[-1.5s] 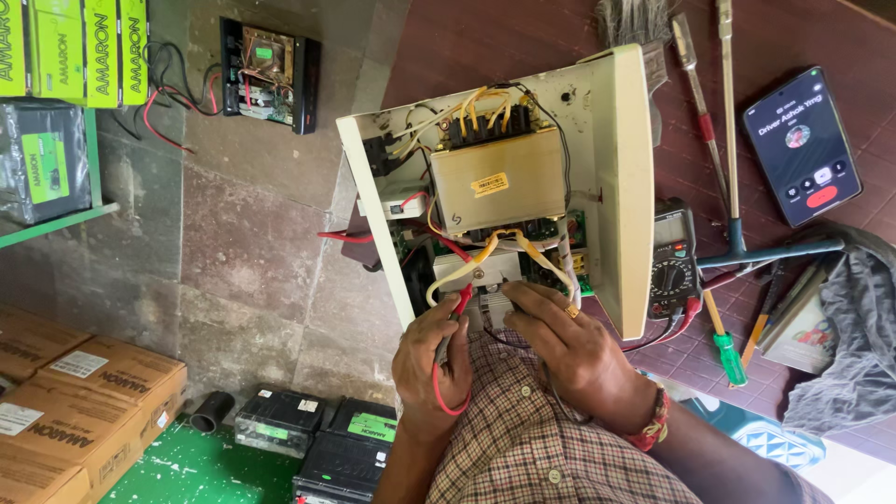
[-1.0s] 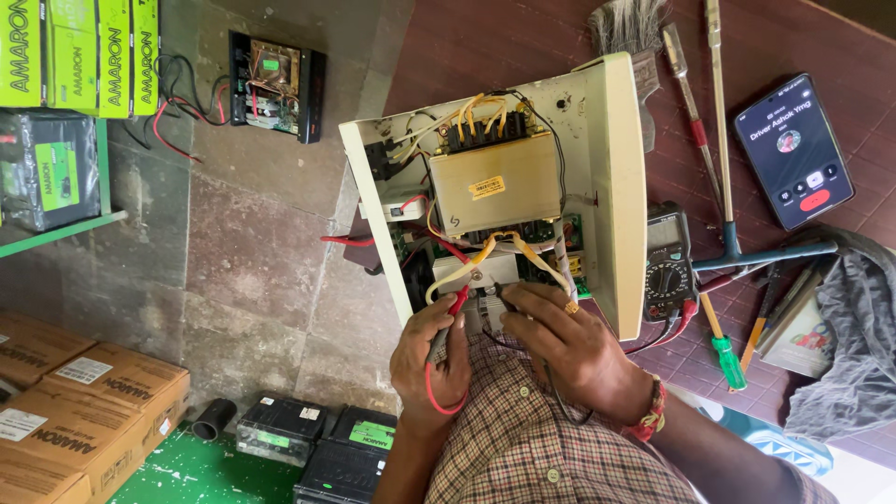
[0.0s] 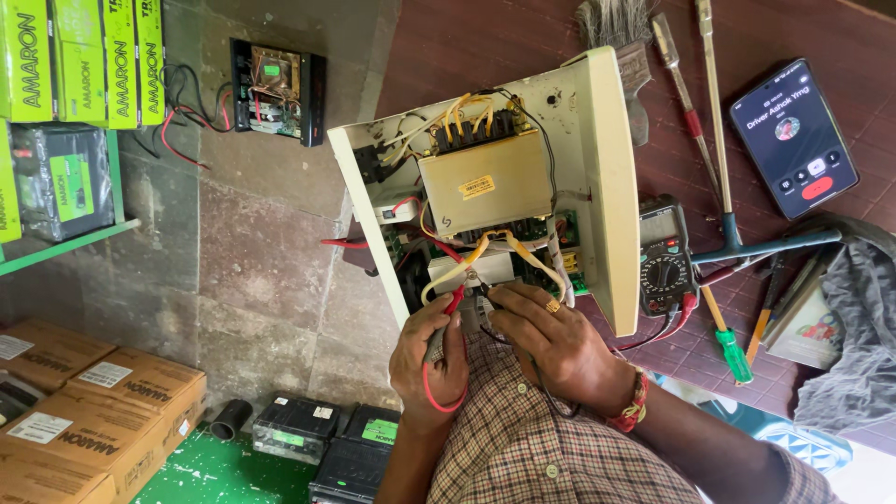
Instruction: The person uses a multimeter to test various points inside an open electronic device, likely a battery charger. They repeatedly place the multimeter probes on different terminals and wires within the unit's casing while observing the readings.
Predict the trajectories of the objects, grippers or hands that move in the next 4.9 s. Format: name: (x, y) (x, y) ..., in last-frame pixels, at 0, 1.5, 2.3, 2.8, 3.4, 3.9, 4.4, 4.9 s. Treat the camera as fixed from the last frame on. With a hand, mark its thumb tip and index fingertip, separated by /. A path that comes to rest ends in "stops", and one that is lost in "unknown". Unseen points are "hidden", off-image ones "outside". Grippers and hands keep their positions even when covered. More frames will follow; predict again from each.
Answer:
red multimeter probe: (444, 323) (438, 345) (444, 359) (463, 360) (462, 359) (463, 359) (462, 362) (439, 269)
black multimeter probe: (510, 322) (533, 343) (510, 355) (540, 352) (537, 351) (536, 353) (536, 352) (525, 272)
left hand: (459, 315)/(444, 317) (454, 334)/(437, 338) (457, 347)/(444, 353) (478, 352)/(463, 356) (476, 349)/(463, 354) (477, 349)/(462, 353) (481, 354)/(463, 358) (452, 266)/(437, 274)
right hand: (516, 337)/(494, 312) (518, 347)/(517, 328) (502, 366)/(489, 347) (527, 368)/(523, 347) (522, 361)/(517, 340) (520, 358)/(516, 339) (524, 354)/(521, 337) (510, 268)/(506, 251)

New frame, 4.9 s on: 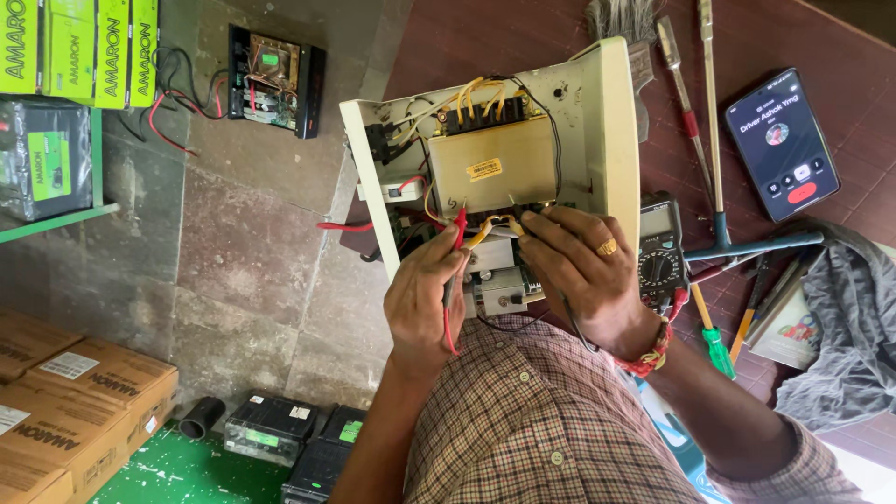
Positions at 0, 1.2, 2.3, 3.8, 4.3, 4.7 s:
red multimeter probe: (455, 252) (455, 248) (455, 249) (452, 241) (436, 240) (418, 278)
black multimeter probe: (540, 258) (540, 253) (531, 237) (530, 248) (562, 241) (584, 242)
left hand: (467, 251)/(454, 256) (468, 252)/(453, 257) (470, 253)/(453, 258) (463, 252)/(458, 236) (440, 251)/(440, 236) (427, 268)/(430, 259)
right hand: (525, 255)/(524, 235) (531, 261)/(526, 236) (525, 254)/(510, 220) (521, 262)/(518, 239) (556, 232)/(550, 219) (563, 221)/(563, 210)

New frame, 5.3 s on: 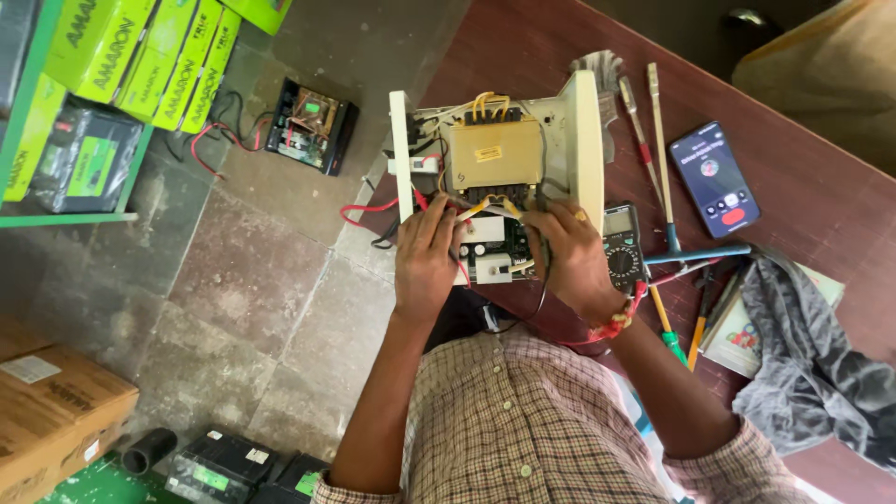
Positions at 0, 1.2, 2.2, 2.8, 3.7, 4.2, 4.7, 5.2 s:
red multimeter probe: (448, 235) (453, 216) (432, 212) (424, 214) (438, 224) (446, 223) (450, 241) (475, 304)
black multimeter probe: (539, 234) (534, 224) (603, 211) (595, 228) (577, 227) (582, 231) (593, 227) (556, 310)
left hand: (463, 225)/(451, 209) (458, 213)/(453, 202) (440, 215)/(430, 191) (434, 213)/(430, 196) (444, 207)/(438, 189) (451, 207)/(444, 178) (454, 227)/(448, 203) (476, 296)/(481, 279)
right hand: (532, 224)/(528, 211) (529, 223)/(526, 209) (585, 205)/(572, 192) (580, 210)/(577, 188) (558, 212)/(563, 191) (560, 216)/(570, 192) (565, 207)/(573, 191) (530, 327)/(538, 285)

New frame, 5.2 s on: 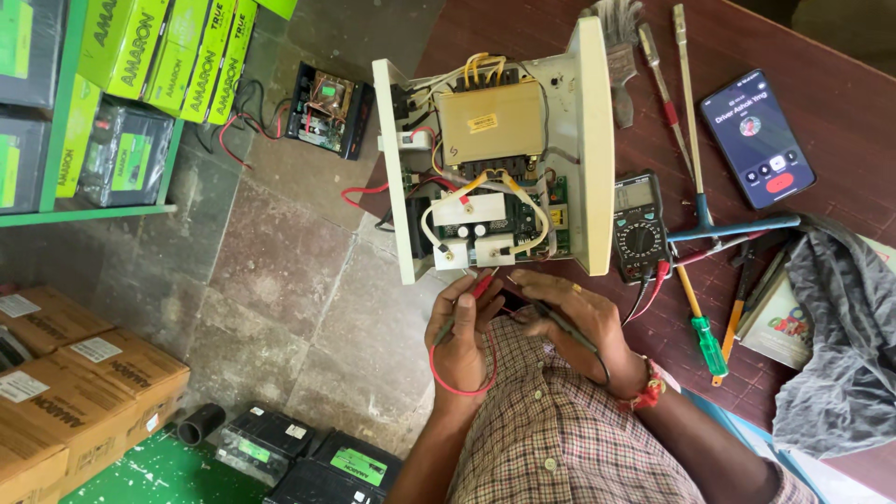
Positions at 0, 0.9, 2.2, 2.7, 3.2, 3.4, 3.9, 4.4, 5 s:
red multimeter probe: (465, 304) (461, 321) (461, 317) (464, 297) (464, 296) (452, 304) (442, 309) (453, 251) (453, 246)
black multimeter probe: (549, 312) (535, 333) (527, 318) (529, 303) (532, 302) (525, 300) (500, 293) (500, 289) (499, 259)
left hand: (464, 296)/(474, 277) (453, 313)/(475, 299) (466, 309)/(475, 293) (474, 286)/(480, 271) (473, 288)/(478, 272) (462, 294)/(466, 279) (450, 295)/(452, 278) (466, 240)/(457, 227) (463, 239)/(456, 233)
right hand: (521, 330)/(528, 285) (511, 342)/(510, 312) (510, 317)/(508, 297) (515, 302)/(508, 282) (518, 301)/(513, 280) (512, 306)/(507, 282) (486, 302)/(473, 278) (486, 298)/(476, 279) (489, 249)/(487, 227)

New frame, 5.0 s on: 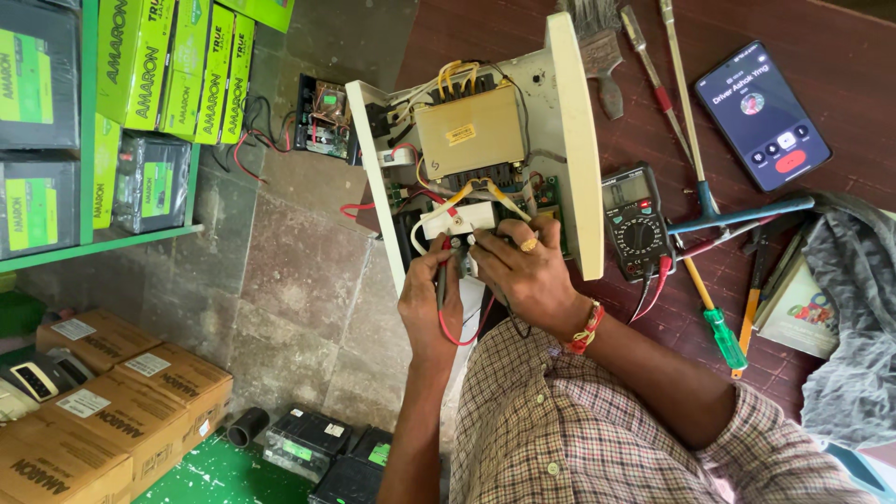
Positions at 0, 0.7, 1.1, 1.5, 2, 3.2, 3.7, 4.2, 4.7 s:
red multimeter probe: (442, 269) (442, 270) (440, 273) (440, 279) (462, 306) (442, 279) (421, 306) (426, 318) (422, 318)
black multimeter probe: (490, 277) (491, 275) (490, 278) (529, 295) (561, 318) (507, 278) (502, 269) (503, 271) (485, 304)
left hand: (452, 261)/(443, 256) (450, 260)/(443, 257) (449, 262)/(441, 259) (450, 265)/(439, 263) (480, 297)/(466, 291) (454, 265)/(442, 269) (436, 294)/(426, 291) (437, 304)/(427, 309) (435, 304)/(424, 305)
right hand: (480, 268)/(474, 247) (481, 273)/(475, 249) (483, 274)/(472, 248) (510, 289)/(509, 270) (536, 300)/(534, 291) (495, 269)/(491, 256) (485, 262)/(486, 251) (486, 262)/(486, 252) (471, 306)/(465, 292)

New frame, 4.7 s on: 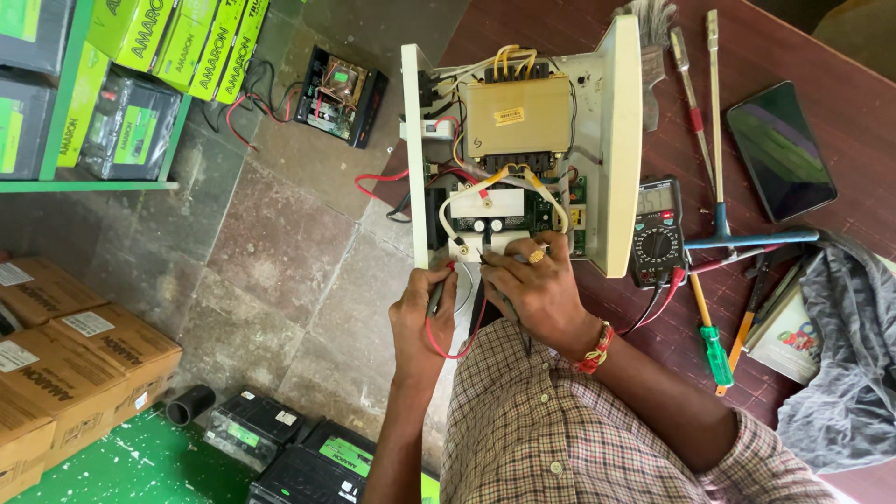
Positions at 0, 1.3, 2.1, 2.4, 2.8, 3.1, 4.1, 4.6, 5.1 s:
red multimeter probe: (438, 288) (492, 306) (500, 319) (499, 322) (495, 319) (469, 307) (417, 188) stops
black multimeter probe: (504, 284) (607, 319) (578, 336) (576, 340) (581, 342) (633, 325) (580, 206) (542, 205) (509, 201)
left hand: (454, 276)/(443, 275) (512, 308)/(502, 287) (505, 309)/(517, 303) (502, 311)/(515, 307) (505, 316)/(512, 308) (481, 315)/(485, 287) (412, 184)/(417, 182) (421, 189)/(420, 177) (424, 194)/(417, 176)
right hand: (488, 285)/(487, 269) (587, 302)/(594, 290) (559, 332)/(562, 311) (557, 338)/(559, 316) (560, 334)/(561, 315) (614, 312)/(611, 289) (575, 203)/(573, 196) (537, 209)/(533, 187) (514, 215)/(508, 192)

